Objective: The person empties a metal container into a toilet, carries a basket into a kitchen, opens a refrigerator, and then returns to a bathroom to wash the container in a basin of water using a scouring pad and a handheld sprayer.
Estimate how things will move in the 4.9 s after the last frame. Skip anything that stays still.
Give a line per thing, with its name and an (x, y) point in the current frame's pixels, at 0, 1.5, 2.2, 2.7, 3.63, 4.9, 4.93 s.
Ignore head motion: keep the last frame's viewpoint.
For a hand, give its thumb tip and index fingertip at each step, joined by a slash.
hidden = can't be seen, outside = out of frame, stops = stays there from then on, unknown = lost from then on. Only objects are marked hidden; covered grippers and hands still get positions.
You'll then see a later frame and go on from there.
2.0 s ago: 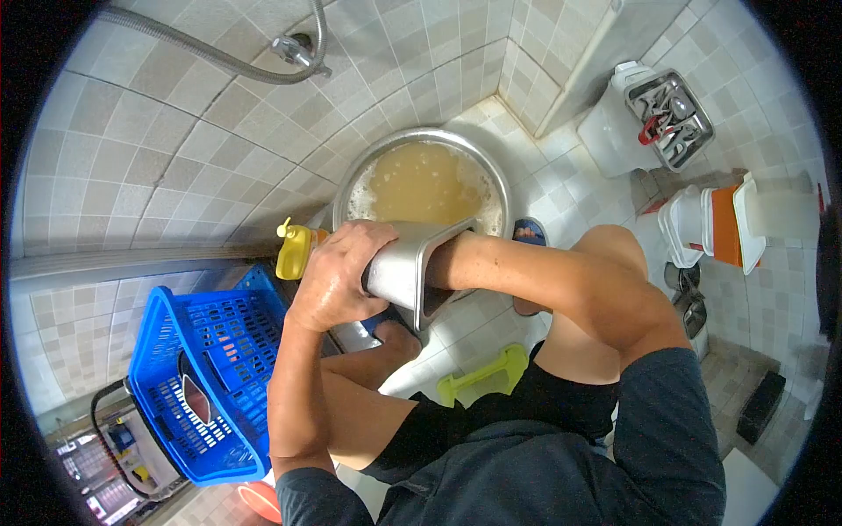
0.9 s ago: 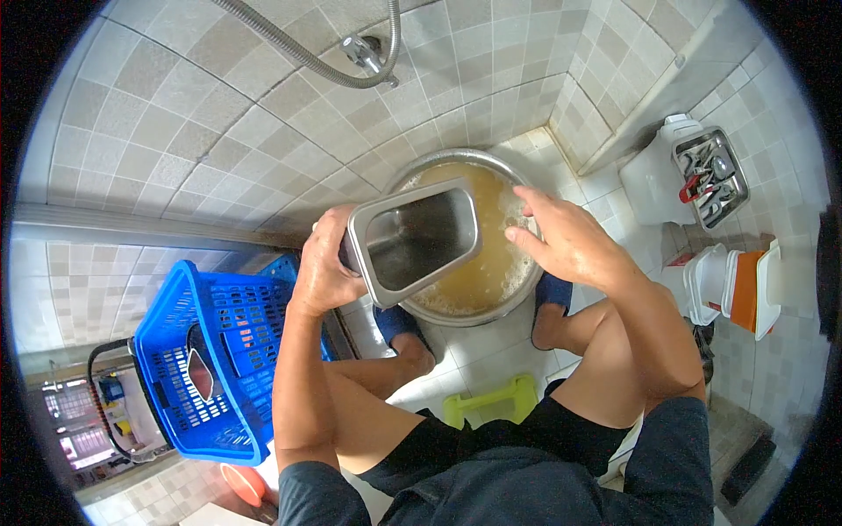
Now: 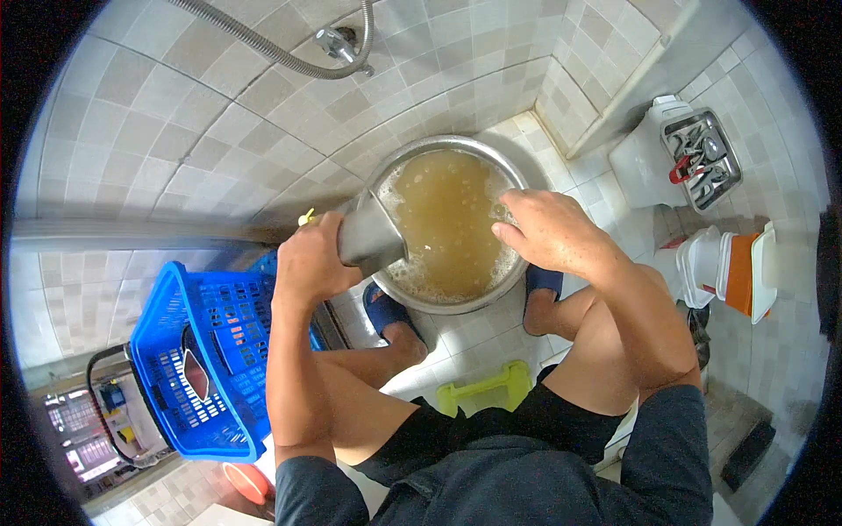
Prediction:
deep rectangular steel pan: (370, 235) (361, 240) (370, 209) (470, 163) (624, 428) (650, 356) (653, 349)
left hand: (353, 269)/(343, 224) (365, 235)/(341, 189) (353, 239)/(341, 210) (359, 228)/(348, 198) (401, 245)/(396, 228) (380, 271)/(375, 254) (379, 271)/(375, 255)
right hand: (502, 225)/(516, 209) (481, 240)/(489, 232) (448, 227)/(453, 223) (557, 202)/(555, 182) (615, 434)/(614, 434) (632, 371)/(630, 374) (635, 363)/(632, 365)

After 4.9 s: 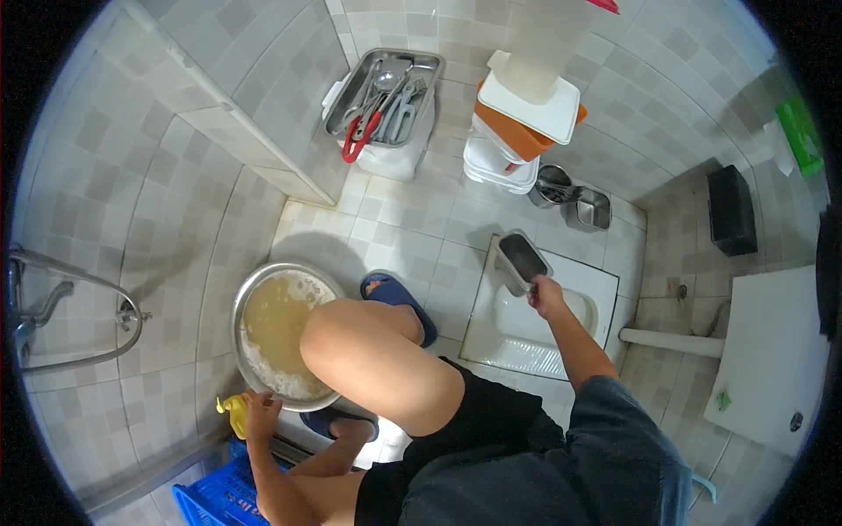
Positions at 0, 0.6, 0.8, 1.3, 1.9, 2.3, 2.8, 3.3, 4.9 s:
deep rectangular steel pan: (521, 262) (471, 204) (475, 201) (460, 203) stops
left hand: (278, 404)/(270, 396) (280, 417)/(273, 409) (280, 414)/(273, 405) (277, 407)/(267, 397) (266, 406)/(257, 398) (296, 407)/(288, 400) (304, 357)/(295, 364) (339, 360)/(344, 361) (248, 363)/(266, 329)
right hand: (534, 279)/(534, 283) (492, 217)/(494, 216) (496, 214)/(497, 217) (478, 251)/(477, 255) (277, 278)/(279, 274) (336, 326)/(336, 314) (328, 315)/(334, 307) (336, 342)/(341, 333) (253, 326)/(249, 314)

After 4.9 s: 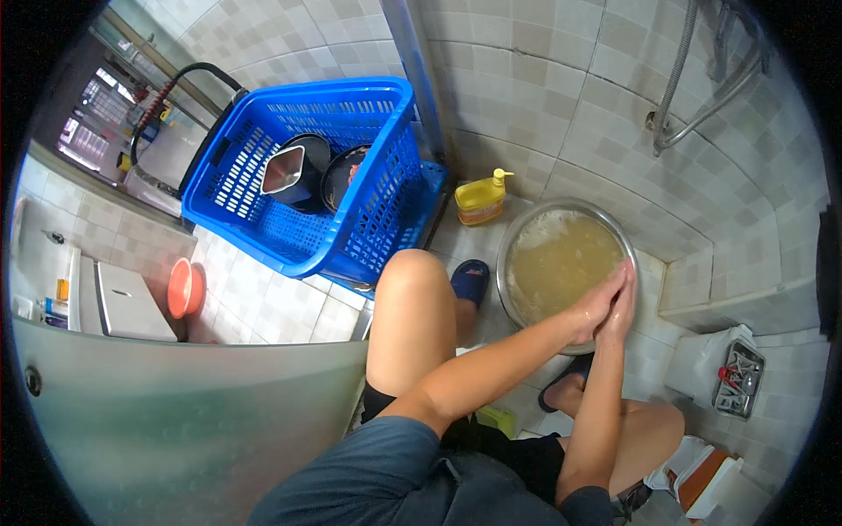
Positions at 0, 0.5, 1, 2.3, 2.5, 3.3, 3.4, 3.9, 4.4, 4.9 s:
blue plastic basket: (309, 178) (309, 178) (309, 178) (280, 176) (279, 175) (281, 186) stops
left hand: (607, 267)/(620, 280) (574, 290)/(563, 258) (406, 165)/(376, 135) (324, 146)/(316, 144) (320, 146)/(311, 142) (551, 204)/(539, 190) (545, 211)/(534, 201) (530, 232)/(519, 217) (482, 279)/(479, 271) (352, 266)/(346, 260)
right hand: (634, 276)/(628, 259) (599, 278)/(606, 270) (583, 274)/(579, 271) (604, 279)/(597, 280) (604, 281)/(597, 281) (617, 303)/(619, 297) (607, 310)/(611, 304) (593, 307)/(596, 296) (589, 310)/(591, 307) (604, 207)/(603, 206)

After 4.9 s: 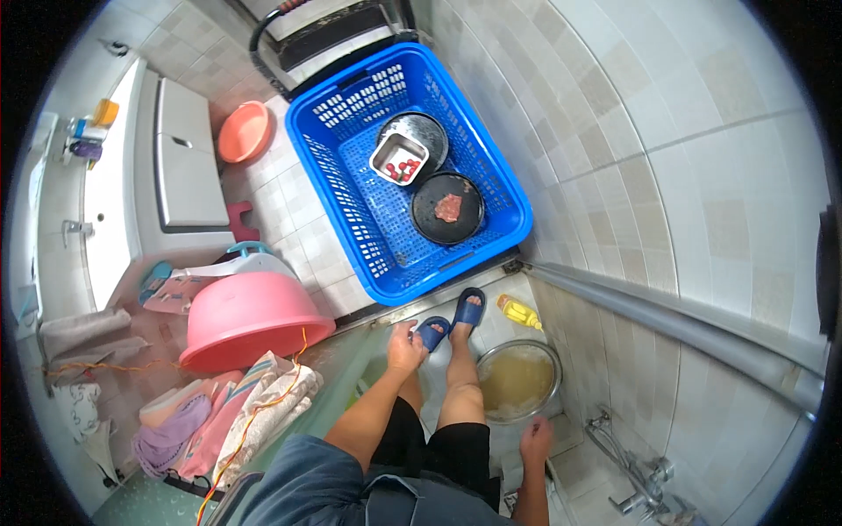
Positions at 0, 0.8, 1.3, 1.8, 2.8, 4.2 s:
left hand: (416, 334)/(415, 323) (296, 337)/(290, 331) (291, 341)/(290, 338) (287, 341)/(293, 345) (273, 192)/(275, 197) (220, 199)/(222, 203)
right hand: (530, 427)/(534, 420) (599, 311)/(606, 288) (724, 289)/(741, 265) (803, 259)/(795, 259) (799, 302)/(791, 296) (782, 292)/(772, 284)

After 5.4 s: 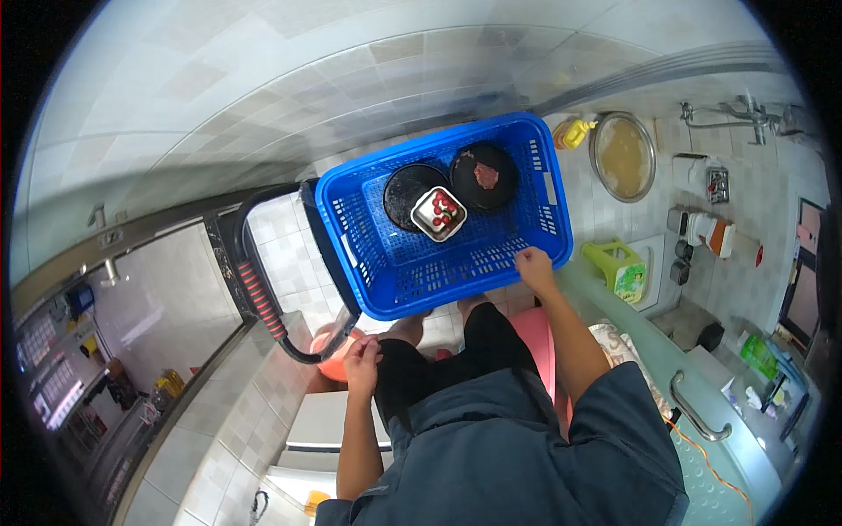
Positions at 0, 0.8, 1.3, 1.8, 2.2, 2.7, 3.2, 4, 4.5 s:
small steel container of cherry tomatoes: (438, 214) (438, 214) (435, 219) (436, 218) (437, 217) (439, 234) (323, 310) (195, 331) (177, 312)
slice of raw meat: (485, 175) (485, 175) (475, 174) (477, 174) (481, 174) (507, 207) (490, 244) (333, 270) (199, 313)
left hand: (373, 341)/(377, 337) (425, 242)/(417, 246) (425, 241)/(419, 244) (426, 238)/(420, 239) (428, 235)/(421, 233) (430, 254)/(425, 253) (322, 326)/(319, 314) (209, 344)/(214, 341) (190, 322)/(195, 322)
right hand: (518, 254)/(520, 257) (486, 188)/(492, 190) (474, 179)/(478, 176) (473, 180)/(479, 175) (477, 178)/(485, 180) (506, 199)/(512, 213) (502, 239)/(501, 248) (337, 264)/(339, 276) (194, 313)/(198, 313)

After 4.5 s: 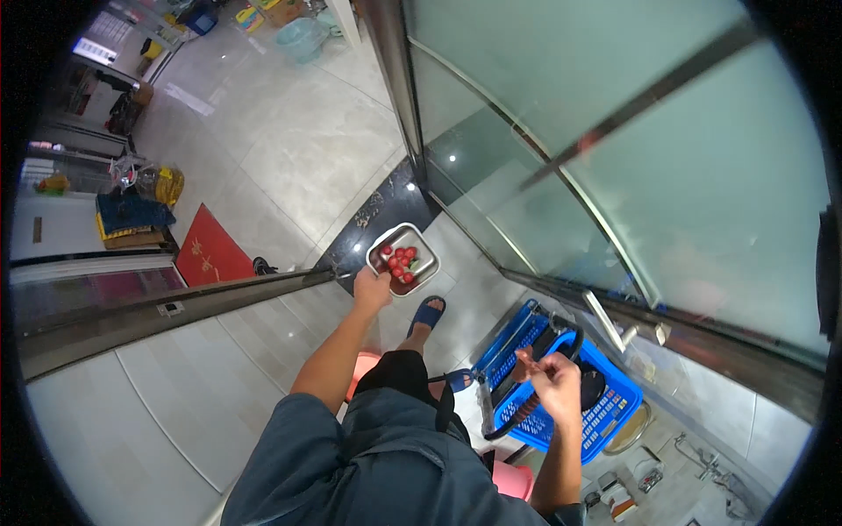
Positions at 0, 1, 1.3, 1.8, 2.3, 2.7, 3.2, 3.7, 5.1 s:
small steel container of cherry tomatoes: (401, 260) (318, 207) (295, 186) (230, 144) (187, 120) (167, 103) (165, 86) (172, 46) outside
slice of raw meat: (522, 364) (291, 146) (254, 128) (264, 58) (310, 28) (273, 12) outside outside outside
left hand: (385, 273)/(383, 276) (309, 226)/(313, 232) (288, 199)/(289, 207) (220, 160)/(221, 169) (180, 132)/(182, 136) (164, 111)/(164, 115) (160, 93)/(161, 97) (165, 55)/(166, 57) outside
right hand: (534, 369)/(538, 374) (300, 145)/(312, 145) (263, 120)/(274, 120) (260, 56)/(269, 58) (309, 23)/(311, 27) (273, 8)/(274, 13) outside outside outside

